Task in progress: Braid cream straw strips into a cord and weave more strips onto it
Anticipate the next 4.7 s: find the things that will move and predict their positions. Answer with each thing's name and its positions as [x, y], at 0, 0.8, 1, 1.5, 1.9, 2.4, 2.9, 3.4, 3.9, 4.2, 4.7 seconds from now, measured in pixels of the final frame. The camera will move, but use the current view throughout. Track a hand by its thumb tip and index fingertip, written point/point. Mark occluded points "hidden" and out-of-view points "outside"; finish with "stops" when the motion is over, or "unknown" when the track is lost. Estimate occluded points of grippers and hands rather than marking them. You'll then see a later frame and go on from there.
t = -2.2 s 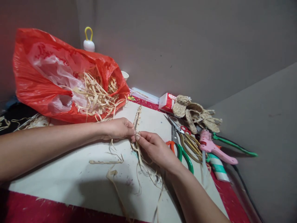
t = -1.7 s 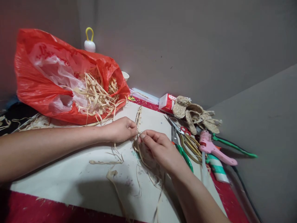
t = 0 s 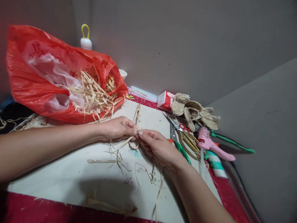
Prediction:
left hand: [143, 133]/[137, 139] [136, 140]/[138, 147] [135, 143]/[138, 146] [133, 123]/[135, 124] [135, 134]/[133, 141] [135, 135]/[134, 143] [134, 135]/[131, 140] [138, 135]/[133, 139] [140, 135]/[137, 140] stops
right hand: [137, 130]/[141, 142] [136, 134]/[145, 144] [134, 133]/[143, 144] [136, 134]/[137, 139] [136, 134]/[137, 141] [134, 136]/[134, 143] [136, 137]/[137, 146] [134, 139]/[134, 152] [125, 172]/[131, 189] [163, 138]/[164, 150] [163, 173]/[164, 179]

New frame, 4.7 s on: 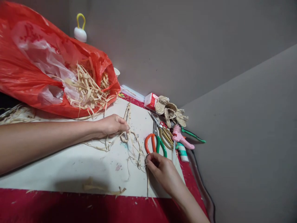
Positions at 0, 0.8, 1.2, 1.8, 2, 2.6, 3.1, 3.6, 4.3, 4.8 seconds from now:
right hand: [147, 160]/[148, 165] [146, 135]/[146, 131] [158, 132]/[154, 132] [178, 133]/[176, 129] [190, 135]/[186, 132] [177, 137]/[175, 135] [149, 137]/[147, 138] [132, 130]/[131, 134] [135, 132]/[134, 138] [134, 131]/[134, 133]

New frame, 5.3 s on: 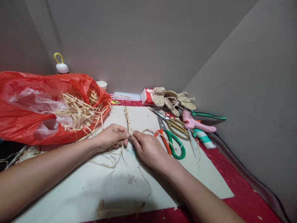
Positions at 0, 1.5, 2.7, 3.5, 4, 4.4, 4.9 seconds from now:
left hand: [133, 135]/[128, 141] [128, 148]/[129, 148] [129, 137]/[130, 144] [130, 137]/[128, 142] [133, 136]/[126, 141] [132, 134]/[129, 138] [134, 131]/[131, 137]
right hand: [133, 138]/[134, 144] [129, 136]/[139, 143] [129, 137]/[132, 143] [133, 139]/[139, 147] [132, 141]/[133, 150] [129, 140]/[128, 148] [130, 136]/[130, 142]

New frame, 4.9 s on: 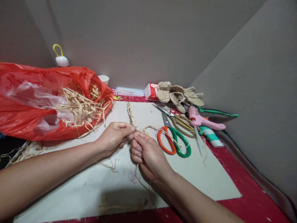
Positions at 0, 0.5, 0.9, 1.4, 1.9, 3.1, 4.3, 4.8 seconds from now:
left hand: [137, 128]/[134, 134] [135, 127]/[130, 132] [138, 129]/[132, 136] [142, 131]/[134, 138] [134, 133]/[128, 137] [132, 147]/[135, 147] [132, 137]/[134, 142] [130, 135]/[134, 145]
right hand: [133, 133]/[133, 139] [130, 167]/[146, 187] [133, 128]/[134, 138] [132, 133]/[137, 144] [130, 138]/[140, 147] [130, 136]/[141, 143] [132, 136]/[136, 143] [132, 136]/[135, 145]

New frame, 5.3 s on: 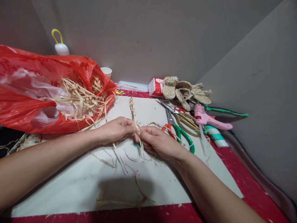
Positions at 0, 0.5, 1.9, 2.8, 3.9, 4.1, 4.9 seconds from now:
braided cream straw cord: [135, 121] [134, 120] [134, 119] hidden [126, 121] [124, 121] [132, 120]
long cream straw strip: hidden hidden hidden hidden [125, 43] [147, 102] [140, 140]
right hand: [136, 131]/[139, 141] [136, 134]/[140, 144] [126, 159]/[125, 162] [107, 121]/[112, 129] [119, 59]/[125, 64] [142, 96]/[143, 100] [140, 130]/[137, 133]

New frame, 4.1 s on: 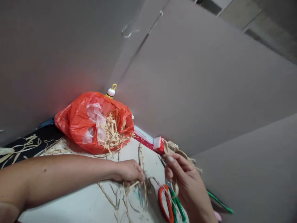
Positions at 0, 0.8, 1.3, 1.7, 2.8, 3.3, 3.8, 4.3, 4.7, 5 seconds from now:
braided cream straw cord: [142, 164] [148, 166] [151, 167] [150, 166] stops
long cream straw strip: [171, 162] [150, 189] [155, 193] [151, 193] [150, 194] [150, 212] outside [165, 222] outside [159, 222]
left hand: [148, 183]/[142, 183] [159, 180]/[147, 181] [155, 177]/[148, 181] [156, 178]/[147, 180] [154, 179]/[145, 184] [154, 180]/[146, 183] [153, 180]/[146, 185] [151, 178]/[144, 183] [148, 179]/[143, 186] [145, 180]/[144, 188]
right hand: [169, 157]/[166, 158] [152, 179]/[147, 180] [157, 185]/[154, 189] [151, 183]/[151, 189] [150, 180]/[151, 178] [154, 182]/[148, 180] [149, 180]/[146, 191] [149, 178]/[152, 193] [148, 177]/[152, 193] [146, 180]/[146, 193]

